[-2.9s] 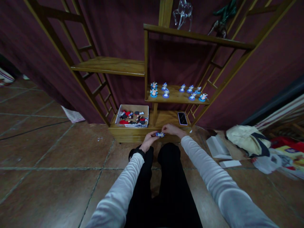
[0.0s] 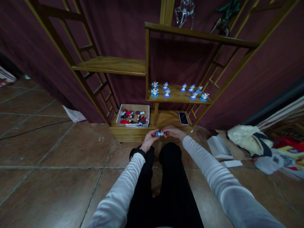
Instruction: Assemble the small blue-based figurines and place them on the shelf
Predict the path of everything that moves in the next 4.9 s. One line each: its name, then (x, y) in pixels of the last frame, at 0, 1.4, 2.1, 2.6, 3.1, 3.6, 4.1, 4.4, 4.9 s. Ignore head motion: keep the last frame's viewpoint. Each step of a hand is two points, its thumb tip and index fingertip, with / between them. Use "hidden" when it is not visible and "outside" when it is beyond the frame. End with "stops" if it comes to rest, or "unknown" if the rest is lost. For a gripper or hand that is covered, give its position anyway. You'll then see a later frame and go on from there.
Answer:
small blue-based figurine: (160, 134) (160, 133) (156, 130) (156, 128) (159, 129) (160, 131) stops
left hand: (159, 138)/(159, 131) (159, 138)/(158, 130) (157, 134)/(155, 128) (158, 133)/(156, 130) (160, 134)/(158, 130) (164, 135)/(162, 132) stops

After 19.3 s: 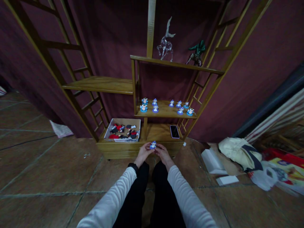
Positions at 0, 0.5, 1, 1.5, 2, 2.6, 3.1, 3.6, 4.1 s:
left hand: (155, 150)/(153, 144) (153, 148)/(150, 145) (152, 147)/(152, 146) (149, 145)/(150, 145) (153, 149)/(153, 144) (153, 150)/(154, 144) (153, 150)/(152, 145) (154, 150)/(151, 145) (154, 152)/(153, 146)

